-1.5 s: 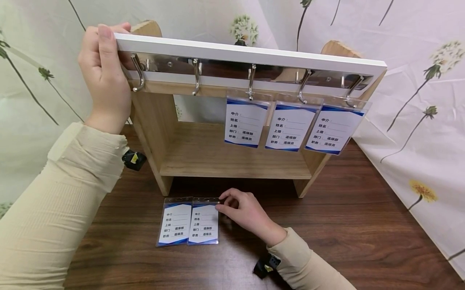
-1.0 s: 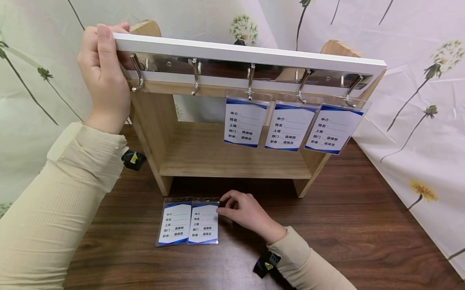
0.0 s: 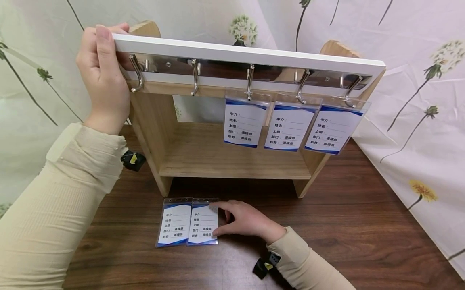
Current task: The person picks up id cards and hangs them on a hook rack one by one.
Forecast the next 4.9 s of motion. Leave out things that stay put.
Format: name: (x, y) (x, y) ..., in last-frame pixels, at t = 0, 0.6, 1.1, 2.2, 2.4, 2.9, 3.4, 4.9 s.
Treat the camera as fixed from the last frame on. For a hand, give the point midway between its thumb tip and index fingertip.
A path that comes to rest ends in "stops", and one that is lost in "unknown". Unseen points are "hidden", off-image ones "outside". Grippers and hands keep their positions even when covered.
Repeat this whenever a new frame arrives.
blue and white ID card: (203, 222) (205, 225) (207, 226) (209, 230) (209, 230) (211, 232) (212, 232) (213, 228)
right hand: (203, 219) (205, 227) (207, 226) (207, 220) (207, 220) (210, 217) (213, 215) (215, 208)

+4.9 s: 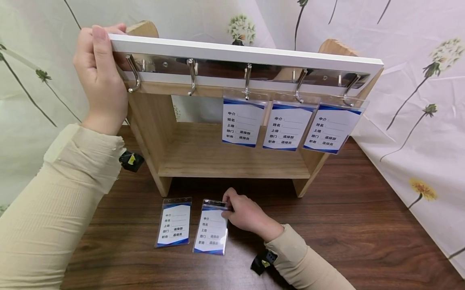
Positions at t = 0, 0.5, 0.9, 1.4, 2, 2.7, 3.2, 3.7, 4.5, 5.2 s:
blue and white ID card: (212, 228) (212, 227) (211, 227) (210, 227) (208, 230) (213, 226) (214, 223) (214, 220) (212, 215) (209, 212)
right hand: (214, 208) (214, 206) (212, 205) (210, 205) (209, 209) (212, 203) (212, 201) (213, 199) (211, 195) (210, 193)

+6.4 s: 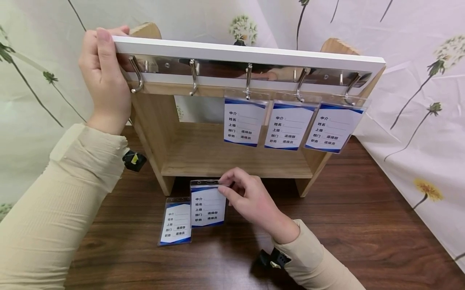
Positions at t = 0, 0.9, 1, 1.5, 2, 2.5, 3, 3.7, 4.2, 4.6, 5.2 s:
blue and white ID card: (208, 204) (206, 193) (205, 191) (204, 186) (202, 177) (201, 164) (199, 153) (191, 141) (190, 129) stops
right hand: (210, 187) (208, 173) (207, 171) (206, 165) (204, 156) (205, 142) (203, 127) (191, 114) (191, 100) stops

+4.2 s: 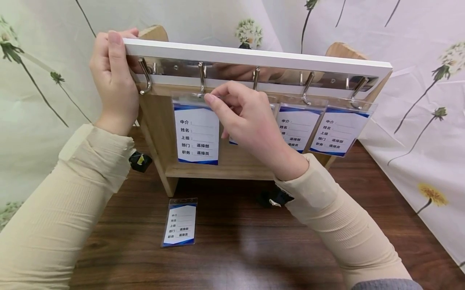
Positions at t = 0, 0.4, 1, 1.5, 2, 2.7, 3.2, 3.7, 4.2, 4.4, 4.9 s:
blue and white ID card: (197, 130) (199, 128) (198, 127) (198, 128) (203, 129) (203, 124) stops
right hand: (198, 102) (199, 100) (199, 99) (198, 100) (199, 99) (199, 96) (203, 100) (210, 114) (210, 133) (209, 138) (210, 145)

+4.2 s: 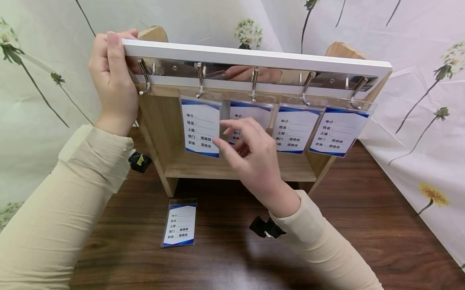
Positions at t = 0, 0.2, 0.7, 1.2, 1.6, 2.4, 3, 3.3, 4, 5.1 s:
right hand: (209, 133) (208, 138) (209, 145) (208, 154) (209, 156) (211, 162) (211, 166) (210, 169) (203, 179) (190, 191)

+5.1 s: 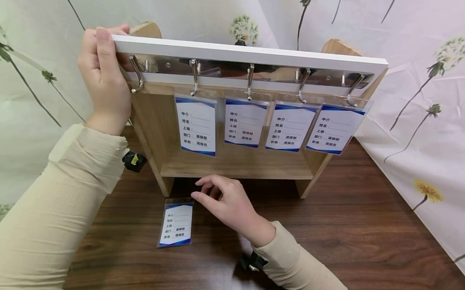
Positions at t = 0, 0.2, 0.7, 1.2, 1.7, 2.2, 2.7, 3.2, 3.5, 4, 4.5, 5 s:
right hand: (185, 191) (185, 192) (184, 194) (184, 196) (185, 198) (186, 200) (186, 202) (185, 203) (184, 207) (181, 211) (178, 218) (178, 217)

